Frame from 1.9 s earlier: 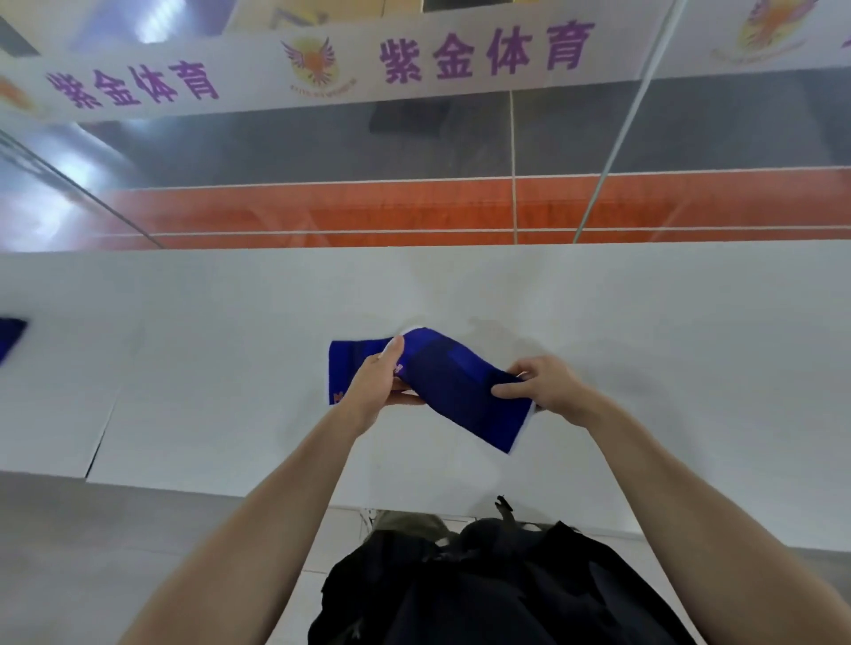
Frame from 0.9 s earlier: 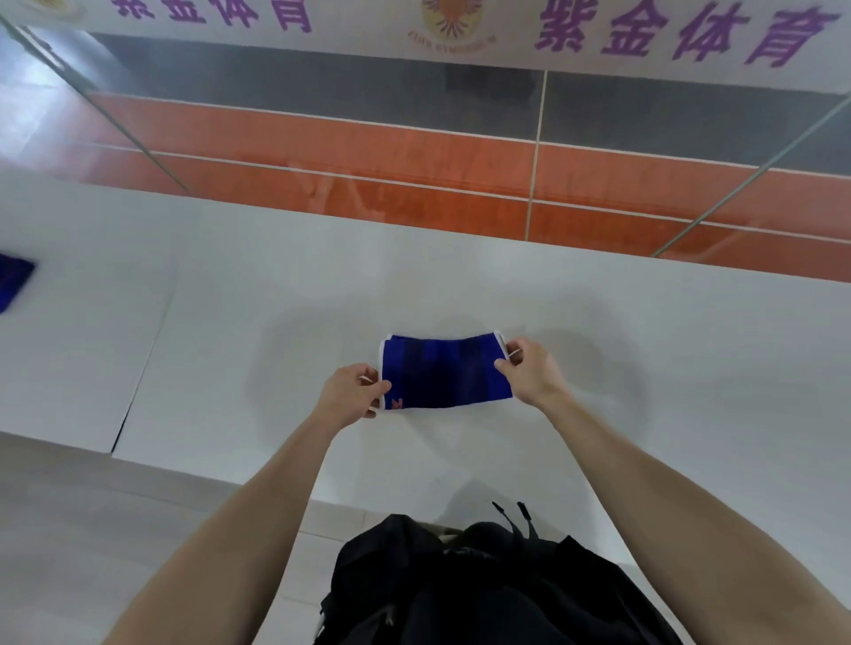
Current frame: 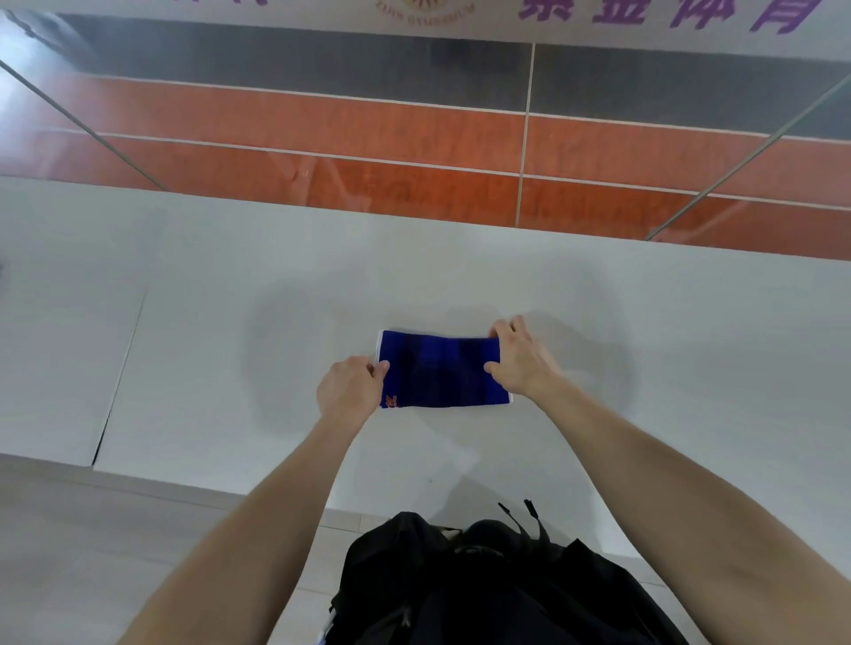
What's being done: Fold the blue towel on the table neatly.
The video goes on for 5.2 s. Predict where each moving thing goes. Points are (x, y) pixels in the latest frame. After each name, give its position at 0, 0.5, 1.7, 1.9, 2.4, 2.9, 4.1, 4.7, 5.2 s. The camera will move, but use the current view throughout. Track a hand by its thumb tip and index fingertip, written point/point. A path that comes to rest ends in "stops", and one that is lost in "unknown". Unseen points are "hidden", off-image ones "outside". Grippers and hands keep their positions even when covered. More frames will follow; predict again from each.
blue towel with white edges: (441, 370) (464, 400) (466, 429) (424, 435) (287, 449) (198, 464) (107, 454) outside outside
left hand: (380, 362)/(372, 387) (406, 409)/(397, 411) (414, 418)/(431, 418) (376, 410)/(388, 411) (280, 409)/(278, 421) (207, 436)/(196, 446) (71, 449)/(68, 443) outside outside
right hand: (494, 363)/(496, 343) (505, 387)/(519, 386) (488, 417)/(473, 392) (441, 426)/(449, 406) (340, 423)/(324, 416) (262, 423)/(265, 420) (188, 400)/(165, 394) outside outside

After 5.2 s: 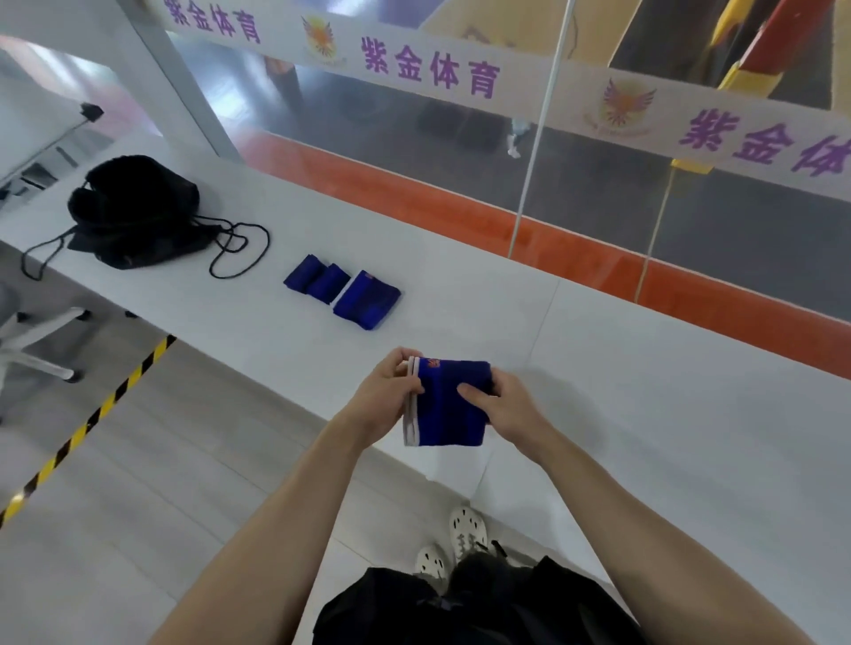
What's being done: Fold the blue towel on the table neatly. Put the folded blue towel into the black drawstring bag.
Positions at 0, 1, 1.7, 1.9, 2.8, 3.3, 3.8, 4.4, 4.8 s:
blue towel with white edges: (448, 402) (448, 334) (429, 332) (421, 323) stops
small dark blue folded cloth: (328, 283) (328, 283) (328, 283) (328, 283) (328, 283) (328, 283) (328, 283) (342, 296) (327, 305)
black drawstring bag: (137, 210) (137, 210) (137, 210) (137, 210) (137, 210) (142, 225) (155, 237) stops
left hand: (417, 391)/(425, 368) (358, 325)/(380, 310) (362, 324)/(384, 307) (360, 317)/(379, 306) (124, 234)/(120, 224) (114, 245)/(122, 248) (168, 238)/(176, 242) (314, 288)/(303, 275) (299, 301)/(296, 293)
right hand: (460, 384)/(460, 376) (422, 337)/(442, 319) (412, 349)/(426, 321) (399, 336)/(413, 322) (181, 245)/(191, 236) (160, 256)/(184, 248) (188, 268)/(205, 266) (340, 297)/(353, 281) (323, 308)/(334, 301)

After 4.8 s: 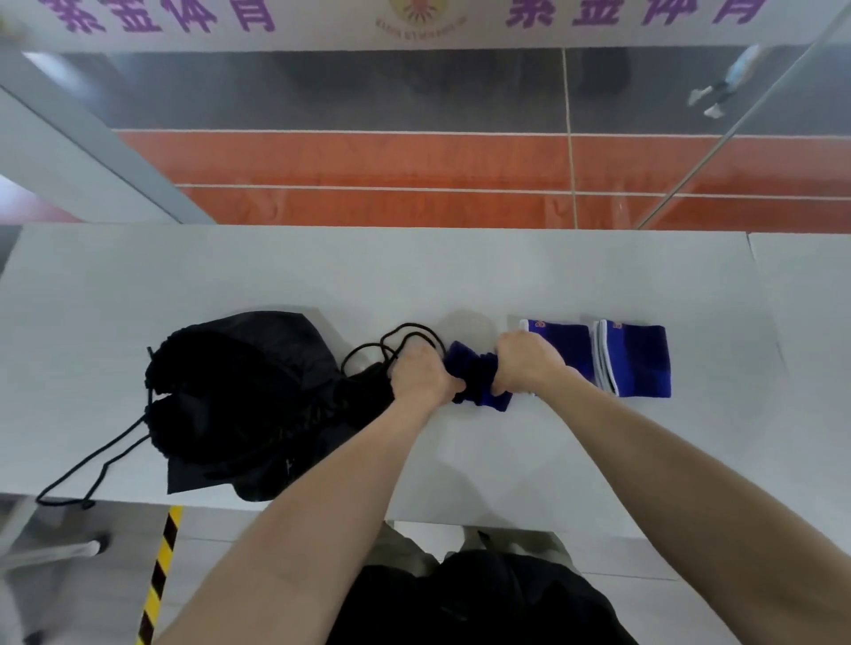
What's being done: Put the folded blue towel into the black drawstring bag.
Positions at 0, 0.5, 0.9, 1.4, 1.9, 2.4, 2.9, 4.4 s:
small dark blue folded cloth: (460, 368) (345, 391) (351, 382) (437, 386) (247, 318) (233, 376) (238, 330) (212, 399)
small dark blue folded cloth: (492, 380) (458, 379) (436, 399) (503, 414) (410, 363) (288, 403) (319, 431) (280, 373)
black drawstring bag: (253, 403) (253, 403) (253, 403) (253, 403) (253, 403) (227, 417) (243, 417) (260, 415)
left hand: (463, 393)/(438, 379) (351, 414)/(328, 394) (350, 409)/(358, 353) (435, 405)/(439, 379) (233, 306)/(248, 328) (231, 376)/(236, 372) (242, 327)/(232, 324) (207, 404)/(205, 395)
right hand: (499, 389)/(506, 374) (462, 385)/(474, 377) (436, 403)/(447, 405) (504, 413)/(513, 419) (417, 358)/(407, 350) (285, 405)/(303, 385) (323, 428)/(340, 408) (288, 367)/(286, 347)

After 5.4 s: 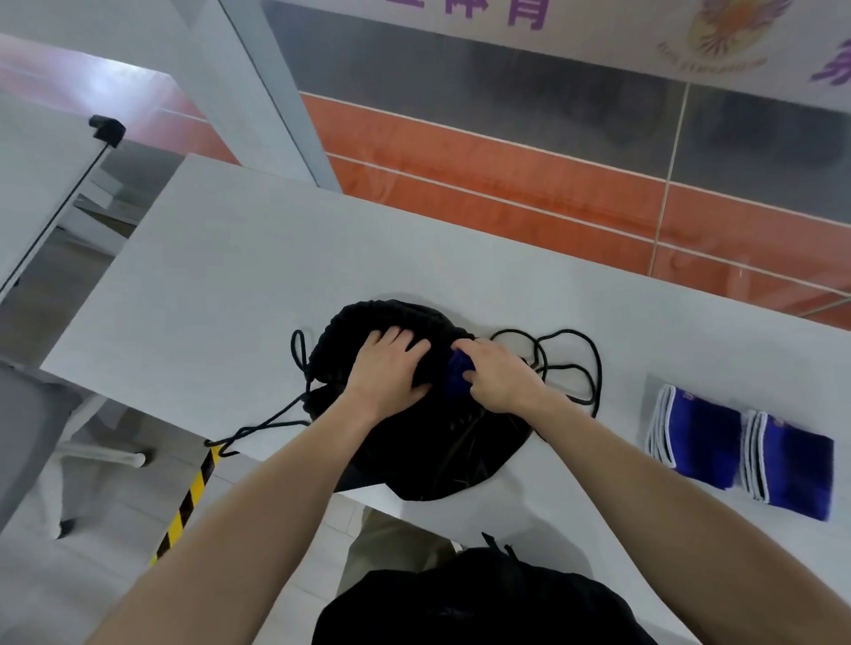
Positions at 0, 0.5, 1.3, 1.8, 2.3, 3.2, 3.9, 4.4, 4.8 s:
blue towel with white edges: (790, 465) (790, 465) (790, 465) (790, 465) (790, 465) (800, 442) (678, 433) (639, 406) (511, 344)
blue towel with white edges: (695, 436) (695, 436) (695, 436) (695, 436) (695, 436) (695, 436) (655, 440) (625, 423) (505, 370)
small dark blue folded cloth: (459, 371) (468, 374) (426, 367) (435, 368) (471, 378) stops
left hand: (425, 388)/(420, 353) (412, 379)/(416, 353) (399, 390)/(395, 341) (400, 391)/(400, 358) (576, 399)/(575, 384) (618, 428)/(626, 413) (666, 441)/(635, 441) (625, 429)/(618, 401) (441, 399)/(441, 388)
right hand: (470, 374)/(456, 345) (485, 378)/(468, 359) (434, 398)/(435, 362) (445, 386)/(441, 354) (659, 476)/(655, 494) (824, 442)/(835, 438) (686, 442)/(707, 445) (655, 418)/(654, 378) (522, 368)/(533, 339)

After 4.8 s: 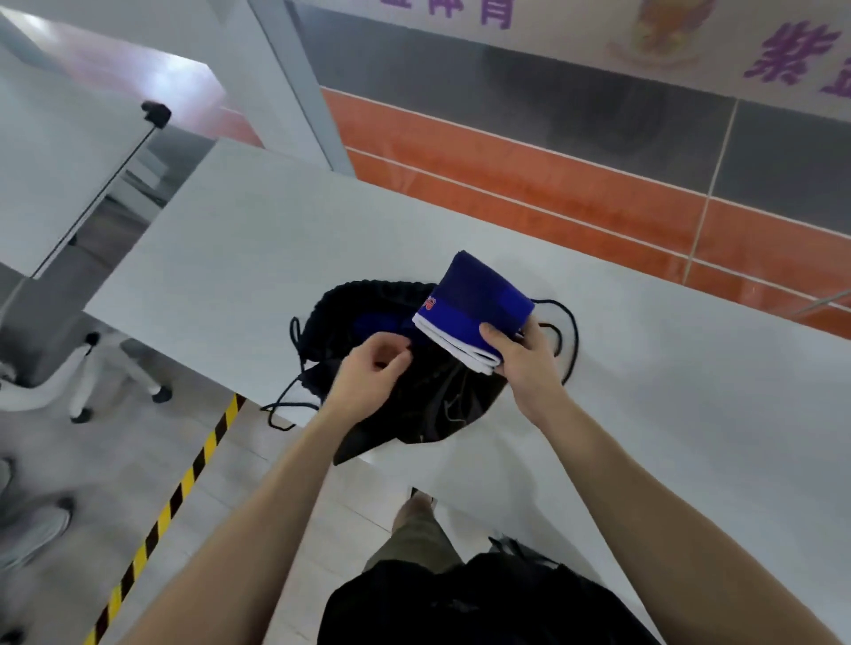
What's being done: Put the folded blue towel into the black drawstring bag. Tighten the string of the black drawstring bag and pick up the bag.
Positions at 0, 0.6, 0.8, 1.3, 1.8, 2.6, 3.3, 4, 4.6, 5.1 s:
blue towel with white edges: (473, 310) (401, 354) (400, 365) (397, 379) (400, 393) (407, 403) (415, 374) (423, 374) (423, 374) hidden
blue towel with white edges: (465, 332) (398, 373) (399, 383) (395, 397) (398, 407) hidden hidden hidden hidden hidden
black drawstring bag: (396, 366) (386, 375) (387, 376) (366, 380) (366, 380) (366, 380) (366, 380) (398, 369) (415, 380) (505, 381)
left hand: (407, 354)/(410, 346) (328, 384)/(353, 381) (333, 368)/(352, 356) (373, 347)/(388, 325) (395, 355)/(420, 364) (403, 401)/(427, 352) (407, 373)/(438, 347) (357, 314)/(352, 317) (344, 319)/(317, 337) (420, 216)/(398, 260)
right hand: (479, 330)/(493, 306) (417, 356)/(428, 351) (417, 364)/(425, 358) (415, 386)/(424, 373) (418, 398)/(429, 380) (422, 409)/(443, 410) (414, 381)/(435, 373) (495, 351)/(505, 371) (513, 369)/(535, 402) (711, 325)/(740, 388)

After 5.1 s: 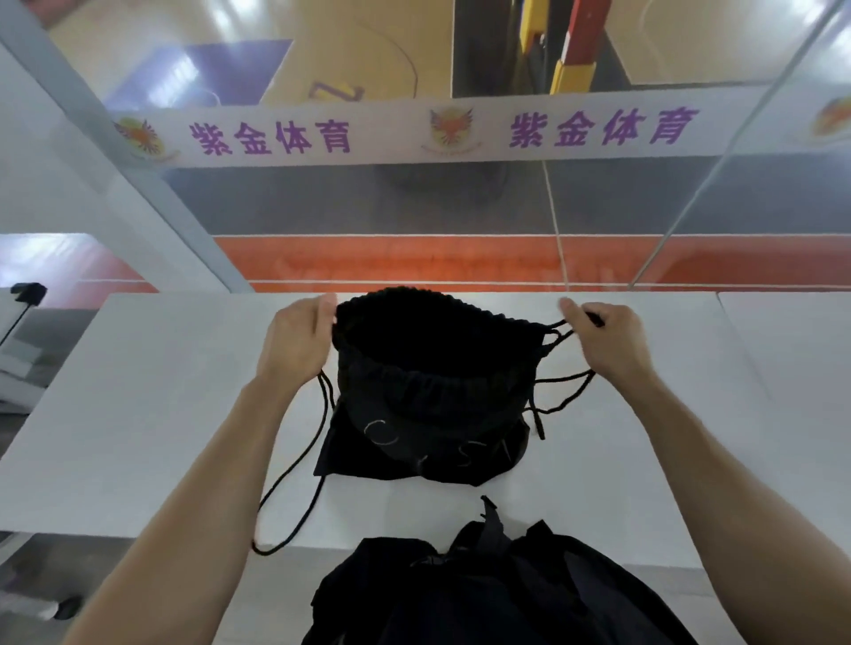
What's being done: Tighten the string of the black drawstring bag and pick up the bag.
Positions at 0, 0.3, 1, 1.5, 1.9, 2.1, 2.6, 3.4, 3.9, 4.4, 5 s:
black drawstring bag: (435, 388) (456, 408) (471, 391) (478, 402) (478, 405) (480, 400) (491, 388) (528, 372) (648, 572) outside hidden
left hand: (326, 293)/(318, 335) (317, 363)/(321, 376) (405, 264)/(364, 299) (408, 347)/(413, 314) (404, 337)/(407, 348) (447, 310)/(411, 330) (402, 299)/(378, 330) (565, 321)/(561, 296) (777, 610)/(802, 573) unknown
right hand: (564, 302)/(600, 337) (596, 394)/(585, 399) (565, 294)/(606, 336) (556, 365)/(563, 350) (564, 371)/(571, 387) (561, 338)/(571, 364) (618, 327)/(639, 368) (626, 437)/(642, 423) outside outside unknown

